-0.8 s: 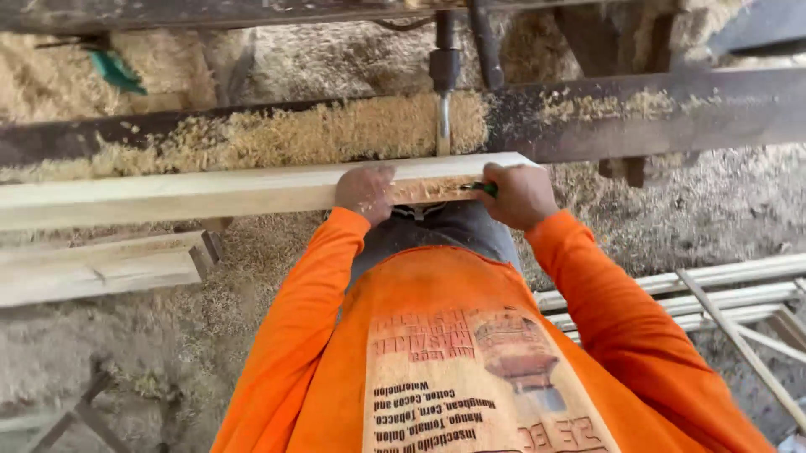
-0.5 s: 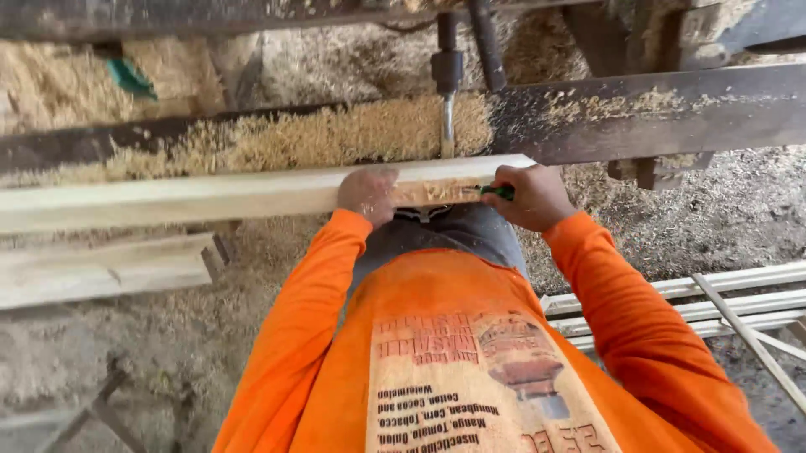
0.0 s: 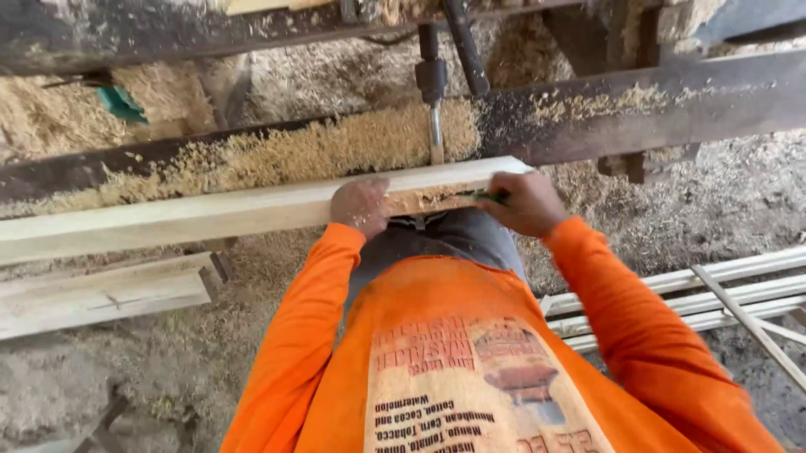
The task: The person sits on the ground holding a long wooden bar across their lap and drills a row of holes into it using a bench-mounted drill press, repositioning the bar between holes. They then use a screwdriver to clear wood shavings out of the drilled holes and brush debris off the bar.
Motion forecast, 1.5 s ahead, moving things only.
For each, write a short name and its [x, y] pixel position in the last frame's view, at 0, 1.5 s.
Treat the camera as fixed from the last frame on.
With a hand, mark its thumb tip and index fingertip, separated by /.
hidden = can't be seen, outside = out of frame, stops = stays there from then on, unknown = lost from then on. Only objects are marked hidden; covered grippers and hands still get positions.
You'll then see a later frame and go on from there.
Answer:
green-handled screwdriver: [489, 195] [484, 227]
left hand: [380, 197]/[383, 180] [402, 202]/[403, 187]
right hand: [479, 198]/[495, 193] [494, 243]/[501, 232]

